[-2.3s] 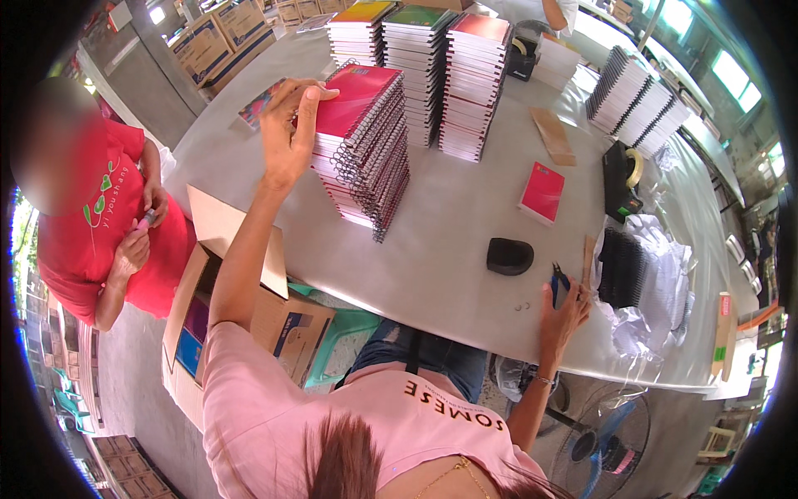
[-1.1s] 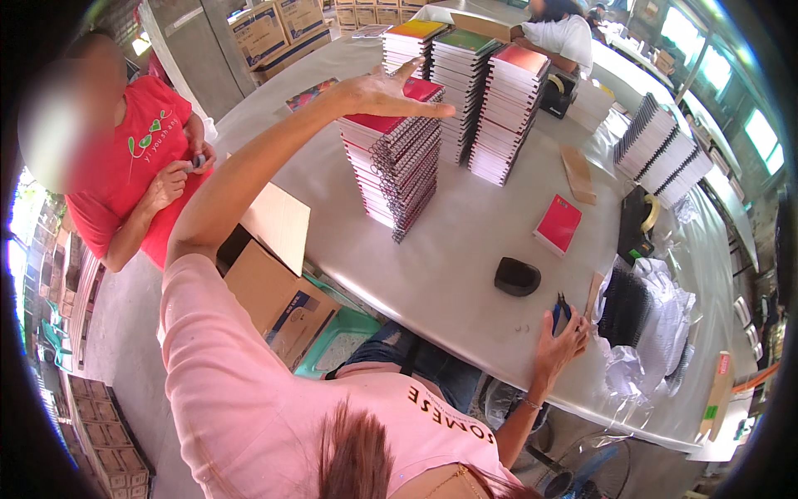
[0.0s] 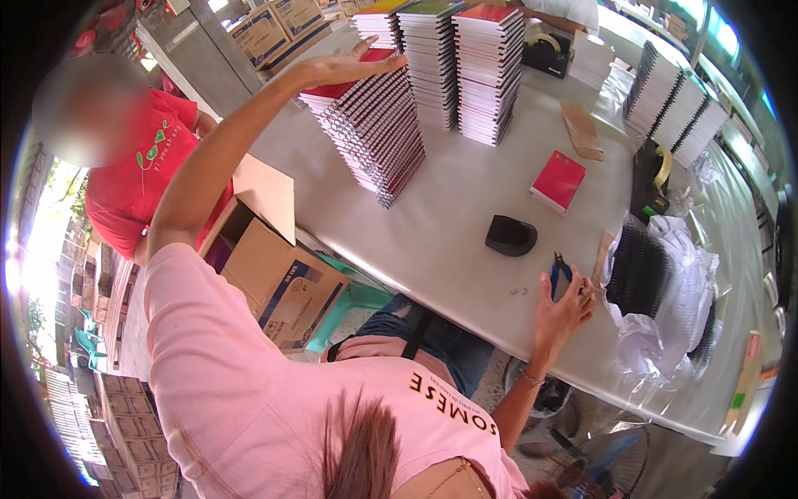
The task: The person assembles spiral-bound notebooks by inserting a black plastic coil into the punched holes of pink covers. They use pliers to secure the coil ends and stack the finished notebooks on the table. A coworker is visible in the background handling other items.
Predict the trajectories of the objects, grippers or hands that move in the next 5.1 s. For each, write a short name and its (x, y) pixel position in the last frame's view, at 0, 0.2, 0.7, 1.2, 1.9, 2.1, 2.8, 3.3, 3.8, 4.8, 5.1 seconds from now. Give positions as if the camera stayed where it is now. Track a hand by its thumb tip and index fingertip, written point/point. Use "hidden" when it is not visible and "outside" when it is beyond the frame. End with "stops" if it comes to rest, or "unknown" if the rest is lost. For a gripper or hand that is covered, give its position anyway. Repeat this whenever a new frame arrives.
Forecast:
left hand: (394, 70)/(374, 42) (346, 39)/(356, 24) (316, 104)/(323, 77) (320, 100)/(327, 73) (320, 102)/(326, 72) (308, 110)/(308, 87) (341, 163)/(358, 152) (339, 164)/(357, 159) (348, 166)/(346, 156) (351, 163)/(363, 159) (352, 164)/(363, 164)
right hand: (546, 280)/(575, 269) (548, 279)/(578, 270) (548, 281)/(576, 271) (548, 281)/(577, 272) (552, 282)/(578, 271) (553, 283)/(578, 272) (366, 202)/(404, 171) stops

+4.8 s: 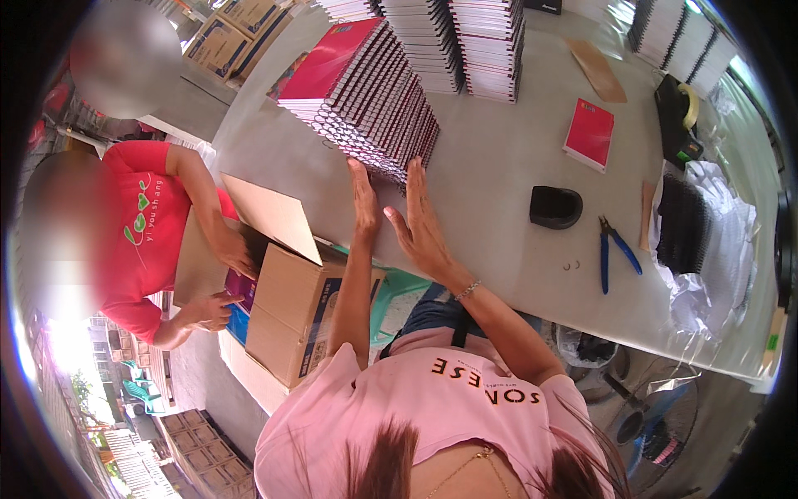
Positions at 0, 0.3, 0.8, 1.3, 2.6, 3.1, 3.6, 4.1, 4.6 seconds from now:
pink notebook: (589, 133) (589, 133) (589, 133) (594, 133) (522, 222) (516, 220) (519, 215) (520, 221) (503, 222)
left hand: (352, 161)/(363, 149) (353, 161)/(365, 154) (344, 180)/(346, 161) (423, 255)/(423, 232) (530, 235)/(545, 212) (526, 244)/(531, 223) (557, 245)/(537, 224) (548, 251)/(539, 226) (537, 248)/(523, 227)

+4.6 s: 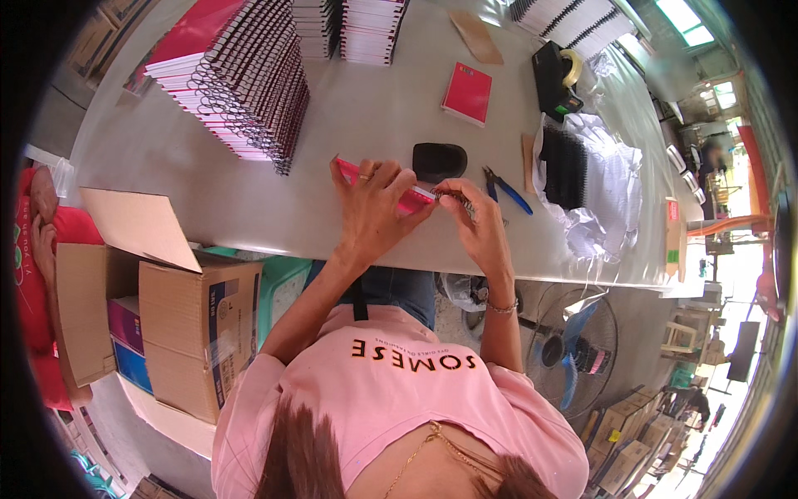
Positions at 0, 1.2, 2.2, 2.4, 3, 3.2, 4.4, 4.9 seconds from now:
black rounded pad: (439, 161) (439, 161) (435, 209) (435, 218) (413, 208) (415, 197) (410, 158) (422, 156)
pink notebook: (384, 185) (383, 182) (366, 194) (366, 195) (361, 191) (370, 200) (382, 202) (395, 193)
black plastic coil: (459, 200) (457, 190) (438, 234) (441, 240) (436, 235) (411, 229) (392, 200) (404, 181)
left hand: (425, 205)/(409, 186) (410, 189)/(404, 166) (385, 213)/(345, 161) (384, 214)/(346, 160) (387, 217)/(345, 148) (384, 219)/(348, 152) (388, 211)/(360, 153) (368, 184)/(367, 174)
right hand: (444, 199)/(443, 188) (442, 190)/(445, 183) (457, 224)/(436, 209) (445, 238)/(433, 224) (421, 230)/(421, 217) (419, 212)/(424, 203) (406, 185)/(412, 158) (494, 212)/(516, 190)

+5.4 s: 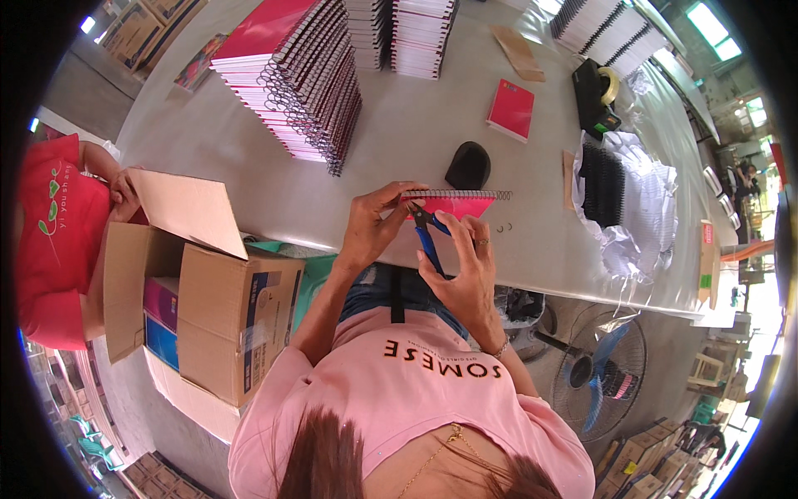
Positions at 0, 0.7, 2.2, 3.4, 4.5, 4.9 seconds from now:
blue-handled pliers: (428, 230) (425, 256) (538, 196) (536, 195) (546, 205) (546, 205)
pink notebook: (449, 206) (449, 202) (271, 16) stops
pink notebook: (511, 109) (511, 109) (511, 109) (511, 109) (530, 106) (497, 164)
black plastic coil: (455, 195) (454, 185) (236, 8) (236, 8) hidden hidden
left hand: (410, 205)/(421, 188) (407, 208)/(419, 187) (211, 26)/(218, 35) (150, 135)/(165, 106) (452, 196)/(463, 181) (422, 187)/(430, 171)
right hand: (425, 255)/(440, 213) (442, 245)/(416, 239) (529, 205)/(545, 187) (529, 203)/(545, 184) (518, 124)/(532, 122) (503, 185)/(510, 165)

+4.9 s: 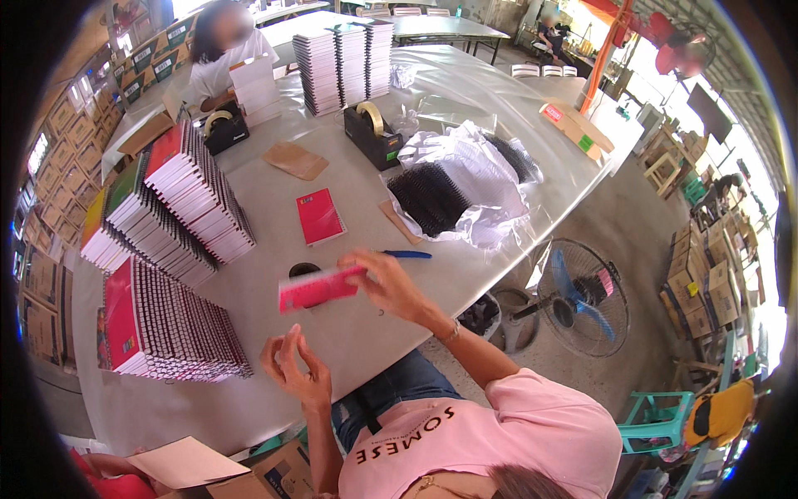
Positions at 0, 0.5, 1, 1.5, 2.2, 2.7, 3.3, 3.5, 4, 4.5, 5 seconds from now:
pink notebook: (320, 288) (339, 326) (325, 330) (323, 334) (324, 331) (327, 330) (325, 330) stops
black plastic coil: hidden hidden hidden hidden hidden hidden hidden (480, 174) (385, 261) (391, 293) (383, 295)
left hand: (302, 339)/(294, 326) (335, 335)/(332, 316) (340, 334)/(327, 322) (361, 320)/(333, 320) (358, 318)/(335, 320) (362, 315)/(341, 318) (361, 316)/(338, 317) (358, 318)/(337, 319) (360, 319)/(340, 317) (352, 318)/(340, 310) (353, 317)/(340, 310)
right hand: (352, 283)/(342, 267) (361, 319)/(346, 308) (349, 331)/(342, 314) (364, 326)/(347, 312) (465, 198)/(468, 192) (472, 200)/(476, 198) (479, 191)/(482, 183) (479, 173)/(475, 171) (381, 277)/(376, 272) (369, 301)/(361, 295) (373, 309)/(363, 298)

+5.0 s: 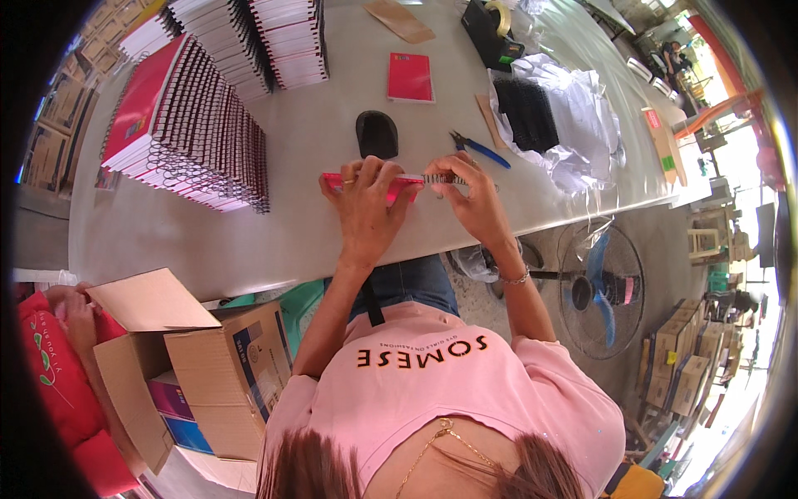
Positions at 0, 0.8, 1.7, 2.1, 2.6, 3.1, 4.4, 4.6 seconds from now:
black rounded pad: (377, 133) (377, 133) (377, 133) (377, 133) (377, 133) (377, 133) (388, 150) (425, 178)
pink notebook: (373, 186) (376, 189) (374, 187) (375, 186) (373, 186) (377, 182) (349, 194) (350, 194)
black plastic coil: (454, 180) (467, 181) (454, 174) (457, 174) (458, 174) (457, 168) (430, 206) (431, 207)
left hand: (409, 189)/(399, 176) (405, 188)/(401, 180) (398, 185)/(400, 173) (397, 183)/(399, 174) (395, 185)/(397, 169) (390, 189)/(382, 167) (371, 207)/(311, 157) (375, 208)/(314, 158)
right hand: (437, 189)/(431, 173) (431, 181)/(433, 173) (420, 179)/(420, 170) (423, 178)/(419, 170) (419, 177)/(424, 168) (413, 180)/(416, 168) (406, 162)/(400, 158) (472, 179)/(435, 185)

